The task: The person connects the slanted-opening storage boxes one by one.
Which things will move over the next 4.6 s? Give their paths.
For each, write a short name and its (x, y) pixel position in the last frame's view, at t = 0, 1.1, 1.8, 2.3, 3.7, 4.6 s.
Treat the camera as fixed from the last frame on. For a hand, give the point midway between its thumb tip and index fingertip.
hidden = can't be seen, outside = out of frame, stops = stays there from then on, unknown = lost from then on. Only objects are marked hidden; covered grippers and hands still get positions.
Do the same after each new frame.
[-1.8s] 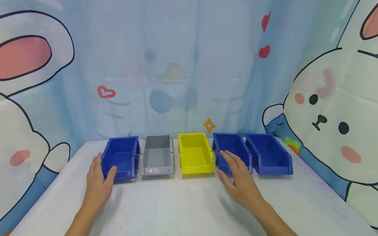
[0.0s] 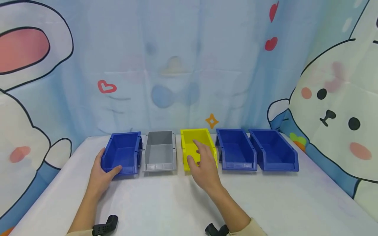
gray storage box: (160, 151) (160, 151) (159, 152) (160, 151) (159, 145) (158, 144)
right hand: (201, 147) (177, 149) (183, 149) (184, 149) (185, 146) (183, 143)

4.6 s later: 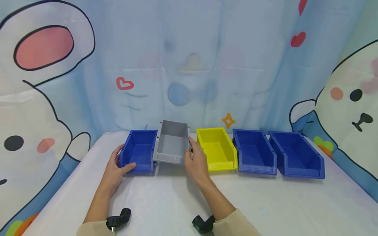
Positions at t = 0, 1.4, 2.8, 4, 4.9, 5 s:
right hand: (198, 142) (194, 141) (163, 149) (164, 151) stops

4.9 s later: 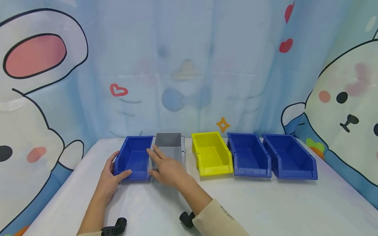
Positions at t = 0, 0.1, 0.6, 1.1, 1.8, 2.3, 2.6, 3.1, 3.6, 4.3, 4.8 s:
right hand: (160, 158) (160, 159) (160, 161) (161, 164) (162, 162) (166, 160) (171, 160) (182, 157) (193, 153) (210, 148) (218, 147)

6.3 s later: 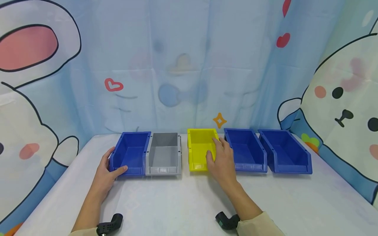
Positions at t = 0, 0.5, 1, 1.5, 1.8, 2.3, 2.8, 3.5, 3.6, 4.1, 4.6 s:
yellow storage box: (204, 150) (204, 150) (203, 149) (205, 143) (205, 141) (204, 139) (201, 142) stops
right hand: (221, 144) (229, 146) (229, 146) (231, 142) (233, 142) (232, 141) (229, 143) (227, 143) (227, 142) (226, 140) (225, 139)

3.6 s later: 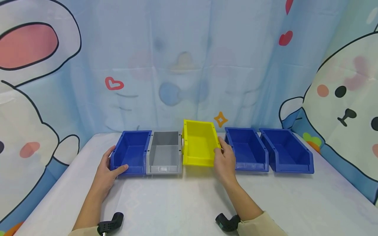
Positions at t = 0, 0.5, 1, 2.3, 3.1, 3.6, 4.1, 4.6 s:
right hand: (228, 141) (227, 139) (226, 139) (214, 138) (194, 146) (192, 148) (191, 149) (191, 152)

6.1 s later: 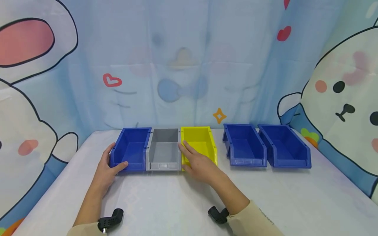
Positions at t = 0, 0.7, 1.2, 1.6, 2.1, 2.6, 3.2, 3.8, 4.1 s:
right hand: (191, 153) (193, 150) (200, 142) (212, 138) (223, 137) (235, 135) (250, 134) (257, 135) (258, 136)

